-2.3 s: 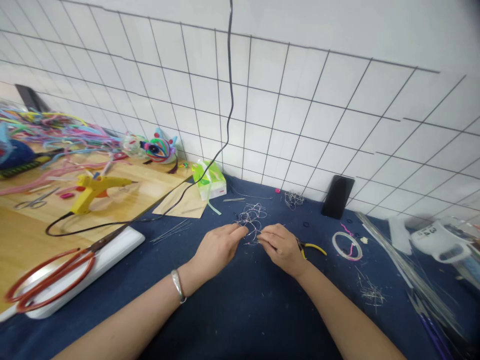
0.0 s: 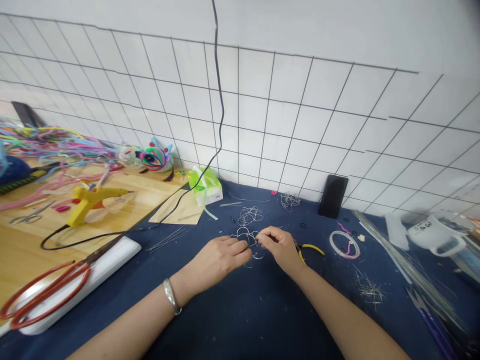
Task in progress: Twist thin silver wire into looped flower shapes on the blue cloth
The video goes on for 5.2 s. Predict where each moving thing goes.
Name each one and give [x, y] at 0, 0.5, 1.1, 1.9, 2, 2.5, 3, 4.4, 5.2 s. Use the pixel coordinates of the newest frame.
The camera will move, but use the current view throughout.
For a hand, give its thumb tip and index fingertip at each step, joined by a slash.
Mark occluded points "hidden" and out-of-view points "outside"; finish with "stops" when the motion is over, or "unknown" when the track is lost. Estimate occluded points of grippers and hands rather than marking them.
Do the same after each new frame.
left hand: [245, 257]/[249, 258] [244, 253]/[250, 253] [240, 243]/[243, 244] [239, 245]/[247, 240] [239, 245]/[247, 240] [237, 244]/[245, 240] [237, 244]/[245, 239] [242, 253]/[251, 249] [241, 255]/[251, 248]
right hand: [261, 236]/[259, 242] [263, 232]/[259, 238] [254, 245]/[252, 239] [255, 249]/[253, 249] [256, 248]/[253, 248] [255, 248]/[252, 248] [256, 244]/[253, 248] [258, 247]/[254, 247] [259, 255]/[248, 246]

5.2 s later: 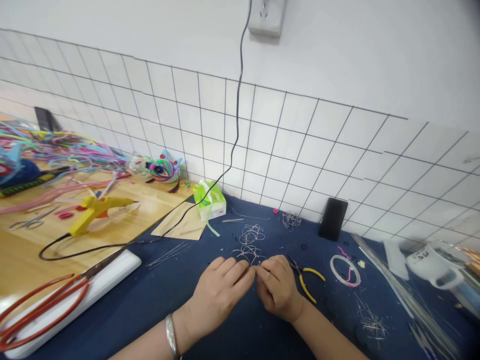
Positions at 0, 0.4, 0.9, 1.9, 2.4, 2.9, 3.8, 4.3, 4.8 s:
looped silver wire flower: [249, 261] [250, 265] [254, 274] [253, 277] [256, 289] [264, 298] [260, 288] [260, 288] [258, 283]
left hand: [246, 280]/[255, 272] [244, 282]/[254, 278] [247, 286]/[255, 283] [248, 288]/[255, 289] [252, 314]/[260, 316] [255, 323]/[263, 324] [254, 300]/[261, 300] [252, 295]/[259, 296] [250, 292]/[257, 292]
right hand: [262, 279]/[253, 270] [268, 271]/[269, 260] [264, 277]/[259, 273] [267, 263]/[266, 260] [269, 268]/[262, 266] [262, 279]/[263, 285] [271, 284]/[264, 267] [282, 276]/[262, 266] [280, 275]/[264, 259]

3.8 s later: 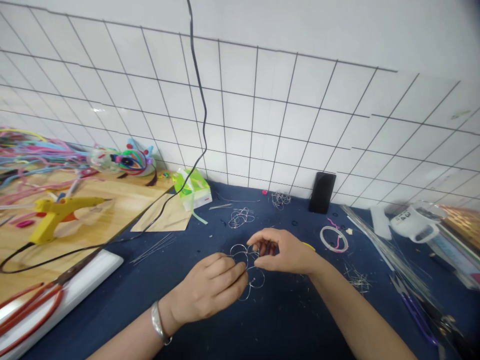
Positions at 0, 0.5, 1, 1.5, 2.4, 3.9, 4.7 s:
looped silver wire flower: [246, 267] [246, 268] [244, 263] [243, 270] [254, 284] [263, 297] [257, 288]
left hand: [240, 280]/[248, 278] [238, 275]/[246, 275] [236, 272]/[243, 271] [234, 277]/[245, 274] [245, 292]/[259, 286] [252, 303]/[263, 303] [248, 295]/[260, 293]
right hand: [257, 262]/[249, 247] [269, 253]/[248, 246] [267, 252]/[250, 239] [263, 262]/[256, 257] [275, 285]/[272, 276] [283, 283]/[277, 277] [264, 291]/[260, 288]

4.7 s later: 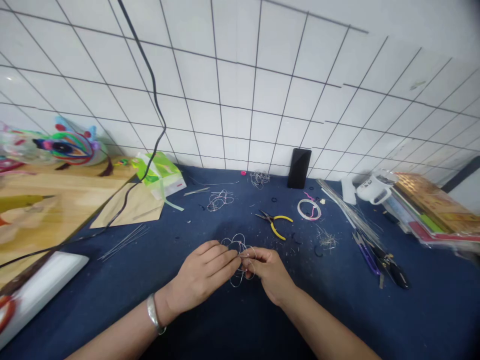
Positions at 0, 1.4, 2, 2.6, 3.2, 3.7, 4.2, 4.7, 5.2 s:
looped silver wire flower: [237, 259] [243, 263] [245, 268] [234, 247] [240, 249] [238, 249] [234, 242] [238, 244] [236, 246]
left hand: [229, 266]/[241, 262] [240, 273]/[247, 272] [239, 272]/[246, 272] [231, 248]/[228, 250] [238, 259]/[235, 258] [238, 255]/[233, 254] [236, 250]/[232, 249] [237, 249]/[239, 250] [233, 251]/[235, 253]
right hand: [244, 260]/[240, 259] [254, 253]/[250, 253] [256, 254]/[252, 251] [245, 262]/[241, 253] [248, 256]/[244, 261] [251, 250]/[248, 255] [245, 260]/[240, 261] [246, 262]/[243, 257] [245, 269]/[240, 259]

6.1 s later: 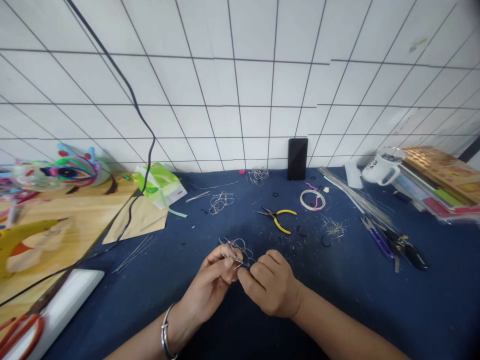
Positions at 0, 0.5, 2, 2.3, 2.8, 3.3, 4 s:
left hand: [235, 258]/[232, 261] [239, 256]/[233, 261] [230, 257]/[238, 254] [231, 254]/[235, 254] [230, 254]/[232, 248] [232, 257]/[238, 257] [229, 255]/[235, 256]
right hand: [246, 277]/[241, 273] [248, 273]/[244, 271] [249, 260]/[239, 260] [248, 257]/[241, 260] [248, 257]/[239, 259] [247, 257]/[241, 259] [247, 260]/[250, 267]

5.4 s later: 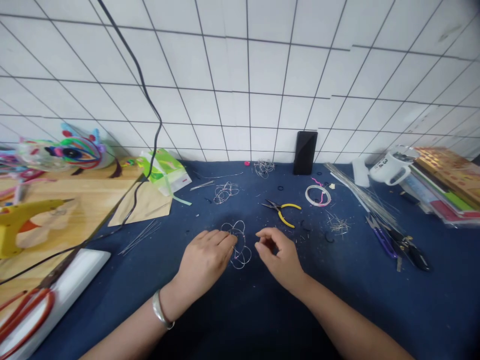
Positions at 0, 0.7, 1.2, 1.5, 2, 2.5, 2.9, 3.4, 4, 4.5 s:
looped silver wire flower: [236, 244] [236, 241] [233, 223] [222, 172] [212, 88] [250, 90] [233, 100] [217, 122] [195, 118] [199, 115]
left hand: [231, 243]/[236, 242] [233, 244]/[236, 244] [227, 221]/[227, 223] [217, 168]/[216, 170] [206, 86]/[201, 91] [236, 90]/[225, 94] [228, 93]/[215, 103] [211, 111]/[207, 114] [193, 113]/[194, 121] [188, 102]/[191, 110]
right hand: [260, 245]/[256, 238] [253, 251]/[251, 245] [248, 218]/[245, 214] [240, 161]/[236, 158] [246, 112]/[245, 102] [289, 111]/[284, 99] [251, 137]/[244, 139] [242, 145]/[235, 149] [223, 141]/[219, 134] [223, 136]/[214, 137]

